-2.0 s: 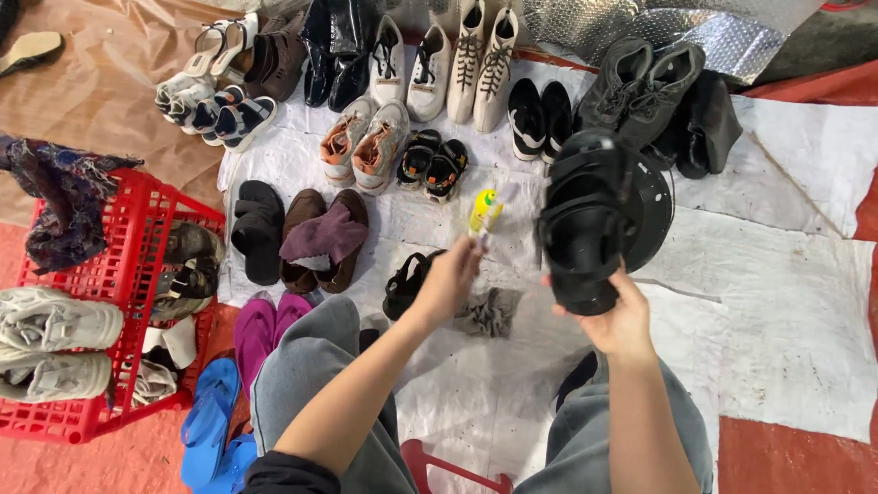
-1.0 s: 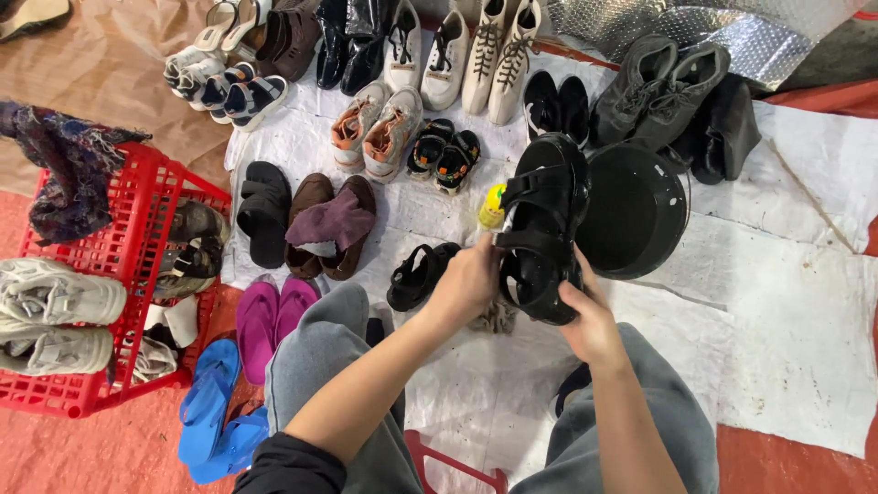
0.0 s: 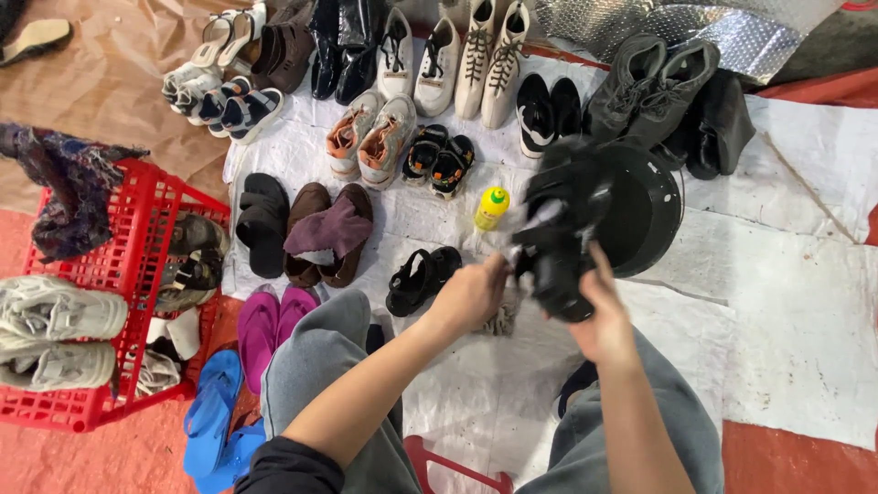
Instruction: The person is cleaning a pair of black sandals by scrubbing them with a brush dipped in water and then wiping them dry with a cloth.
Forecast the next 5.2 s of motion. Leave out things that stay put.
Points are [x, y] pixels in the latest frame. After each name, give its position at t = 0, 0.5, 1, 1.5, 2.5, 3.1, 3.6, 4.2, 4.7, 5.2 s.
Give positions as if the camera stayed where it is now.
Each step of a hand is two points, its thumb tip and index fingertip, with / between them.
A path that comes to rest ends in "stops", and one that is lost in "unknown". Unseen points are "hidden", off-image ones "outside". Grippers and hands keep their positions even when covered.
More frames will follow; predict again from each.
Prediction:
black strapped sandal: [565, 228] [644, 202] [663, 198] [647, 202] [597, 209] [631, 207] [613, 207] [654, 201] [586, 211] [585, 217]
white and purple toothbrush: [520, 243] [553, 264] [577, 278] [571, 256] [572, 259] [570, 267] [545, 260] [564, 273] [523, 252] [538, 269]
left hand: [507, 273]/[496, 275] [520, 289]/[508, 294] [544, 307]/[530, 313] [536, 289]/[530, 290] [544, 284]/[530, 284] [540, 302]/[528, 301] [532, 284]/[521, 284] [539, 307]/[528, 306] [516, 277]/[505, 277] [537, 297]/[525, 303]
right hand: [593, 271]/[588, 239] [644, 259]/[630, 228] [642, 265]/[655, 230] [632, 269]/[634, 229] [604, 273]/[604, 243] [630, 262]/[627, 225] [615, 269]/[624, 233] [654, 256]/[660, 229] [599, 262]/[597, 229] [583, 267]/[614, 229]

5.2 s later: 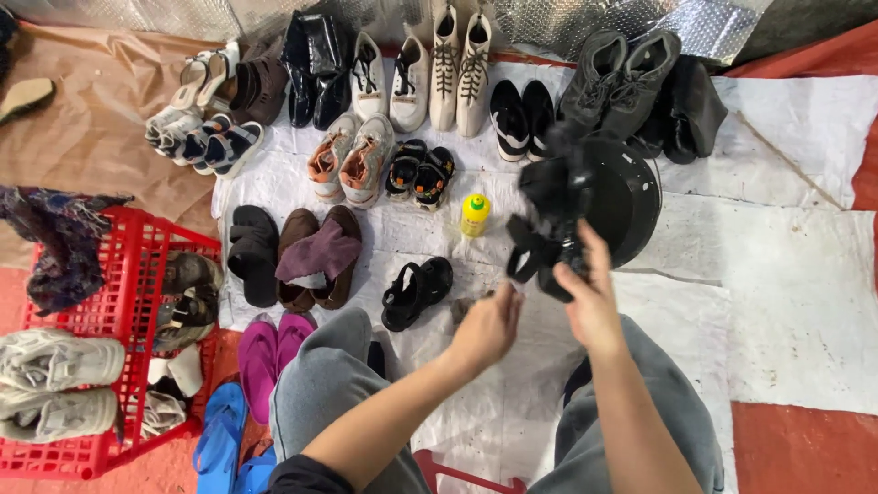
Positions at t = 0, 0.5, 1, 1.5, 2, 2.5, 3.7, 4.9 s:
black strapped sandal: [557, 214] [549, 239] [535, 250] [544, 247] [537, 257] [533, 247] [505, 272] [505, 288]
white and purple toothbrush: [520, 270] [491, 222] [432, 207] [481, 237] [473, 228] [483, 225] [448, 236] [439, 207]
left hand: [521, 298]/[511, 305] [469, 244]/[461, 255] [422, 235]/[422, 237] [460, 264]/[449, 268] [451, 259]/[442, 263] [466, 253]/[457, 263] [463, 256]/[460, 235] [448, 244]/[445, 247]
right hand: [560, 263]/[587, 223] [561, 289]/[577, 243] [554, 299]/[564, 252] [564, 295]/[570, 253] [574, 287]/[567, 253] [587, 276]/[533, 266] [554, 278]/[524, 275] [613, 274]/[557, 288]

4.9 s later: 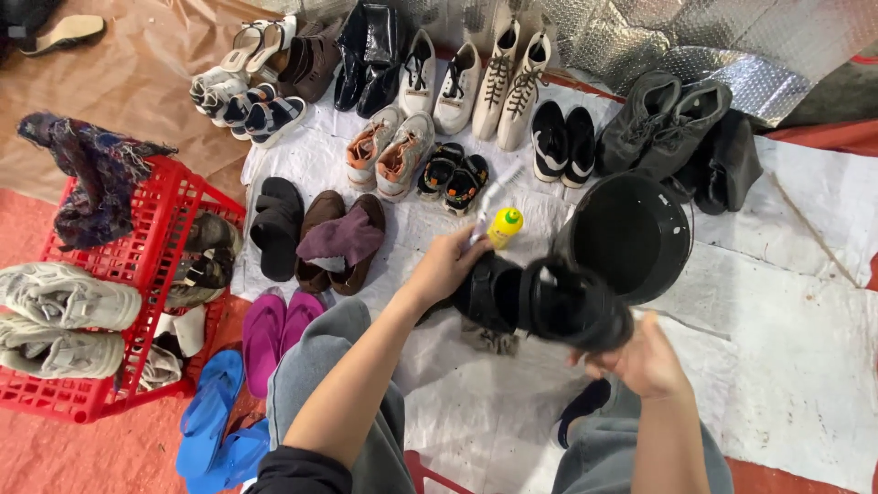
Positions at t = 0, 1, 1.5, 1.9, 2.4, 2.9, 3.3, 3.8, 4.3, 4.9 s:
black strapped sandal: [538, 298] [620, 273] [657, 279] [645, 280] [629, 284] [618, 279] [610, 275] [557, 282] [566, 261] [624, 245]
white and purple toothbrush: [487, 206] [501, 246] [481, 229] [400, 201] [480, 214] [514, 238] [517, 243] [528, 223] [506, 233] [531, 267]
left hand: [490, 245]/[484, 247] [515, 278]/[484, 282] [454, 262]/[441, 258] [402, 236]/[404, 243] [471, 234]/[455, 250] [500, 260]/[480, 276] [506, 267]/[487, 278] [540, 272]/[543, 247] [509, 262]/[498, 256] [503, 286]/[493, 284]
right hand: [650, 303]/[589, 307] [677, 289]/[655, 278] [727, 294]/[704, 280] [709, 288]/[686, 282] [696, 303]/[678, 284] [671, 291]/[656, 277] [653, 284]/[640, 279] [543, 299]/[590, 252] [550, 298]/[610, 255] [641, 277]/[655, 271]

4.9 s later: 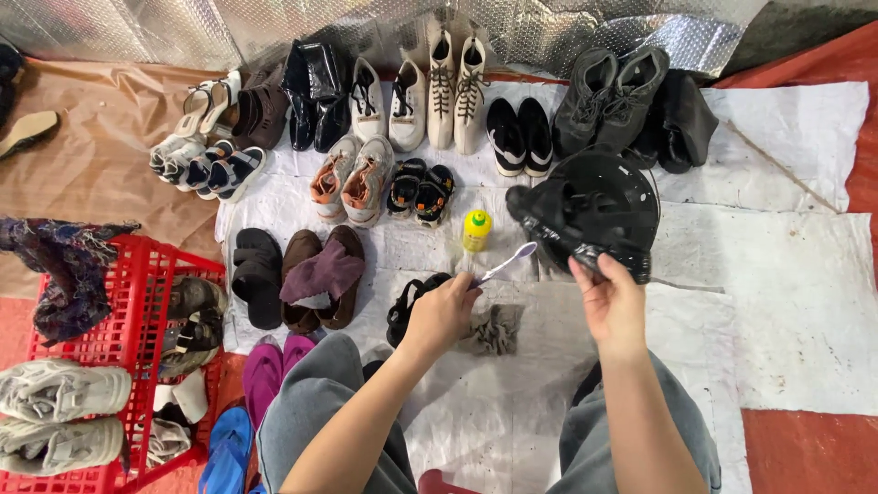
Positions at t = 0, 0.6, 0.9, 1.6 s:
black strapped sandal: [582, 229] [563, 243] [530, 249] [584, 246]
white and purple toothbrush: [499, 268] [524, 261] [498, 238] [522, 272]
left hand: [476, 291]/[467, 291] [500, 286]/[491, 285] [477, 264]/[471, 276] [493, 293]/[481, 298]
right hand: [603, 256]/[615, 248] [549, 280]/[607, 239] [534, 299]/[546, 252] [573, 289]/[621, 240]

